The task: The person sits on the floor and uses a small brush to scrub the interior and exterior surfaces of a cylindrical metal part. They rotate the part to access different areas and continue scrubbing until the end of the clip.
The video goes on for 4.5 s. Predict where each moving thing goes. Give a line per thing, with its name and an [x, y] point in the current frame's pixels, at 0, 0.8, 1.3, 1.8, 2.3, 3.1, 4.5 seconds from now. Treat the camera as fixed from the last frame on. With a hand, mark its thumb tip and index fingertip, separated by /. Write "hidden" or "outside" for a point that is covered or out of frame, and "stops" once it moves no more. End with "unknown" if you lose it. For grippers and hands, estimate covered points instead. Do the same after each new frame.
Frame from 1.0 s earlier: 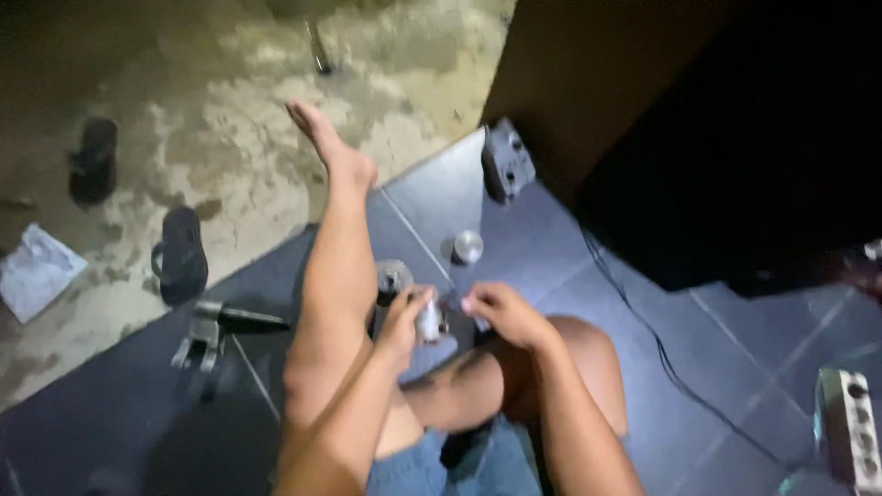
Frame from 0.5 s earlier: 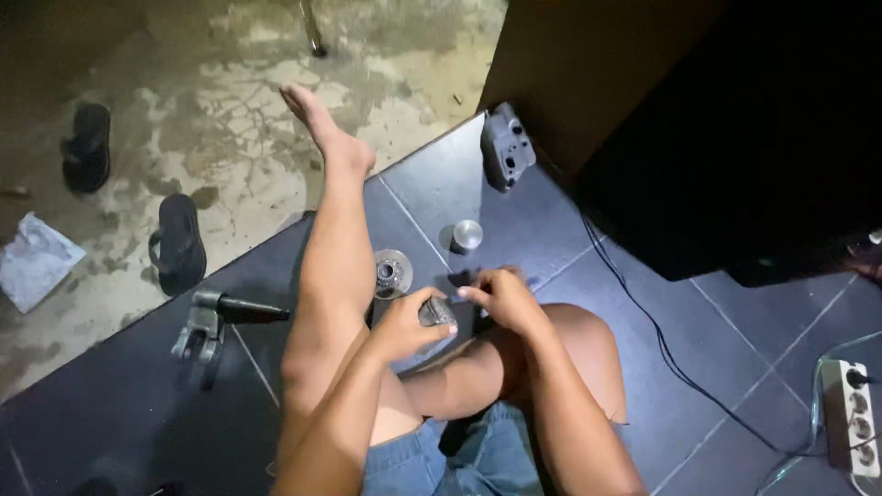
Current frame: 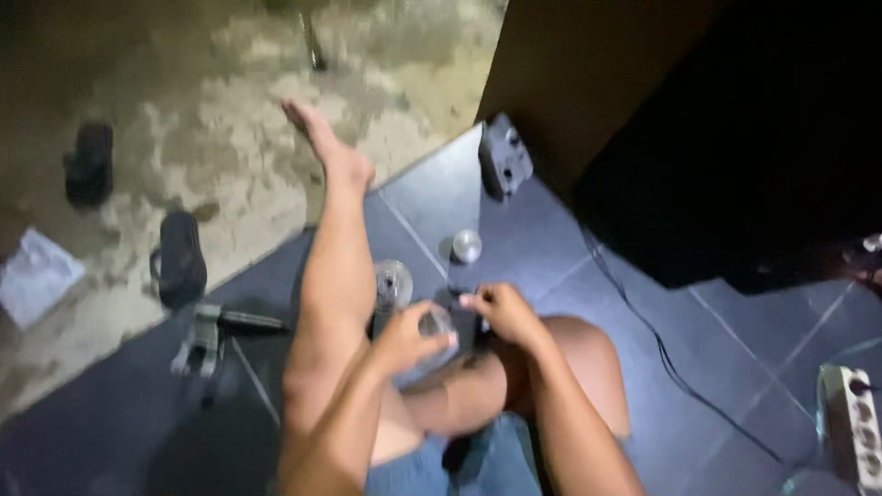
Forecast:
small blue brush: [459, 299] [466, 329] [459, 316] [458, 305] [464, 308] [459, 311] [507, 269]
right hand: [462, 307]/[473, 319] [462, 325]/[477, 334] [463, 314]/[477, 323] [466, 308]/[484, 322] [466, 311]/[468, 321] [463, 302]/[473, 318] [488, 281]/[482, 283]

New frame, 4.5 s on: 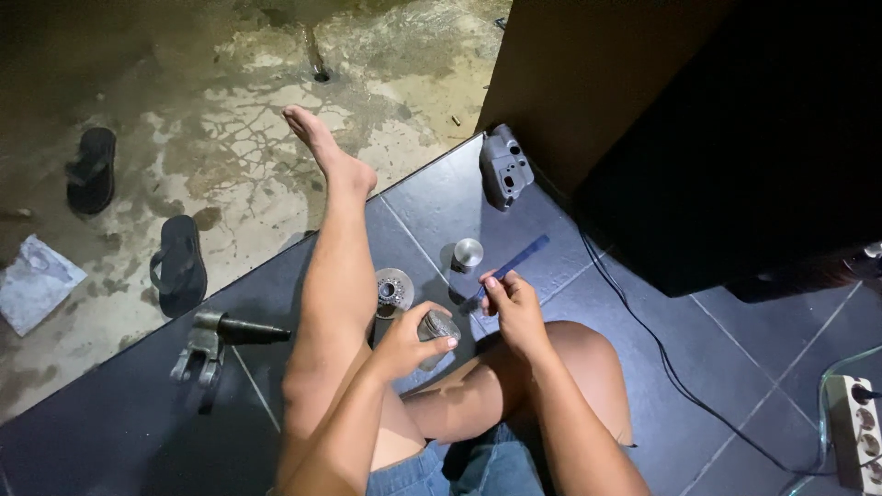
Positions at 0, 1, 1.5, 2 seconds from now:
small blue brush: [507, 267] [494, 282] stops
right hand: [488, 279]/[482, 281] [473, 293]/[468, 292] [482, 300]/[480, 296] [478, 302]/[481, 302]

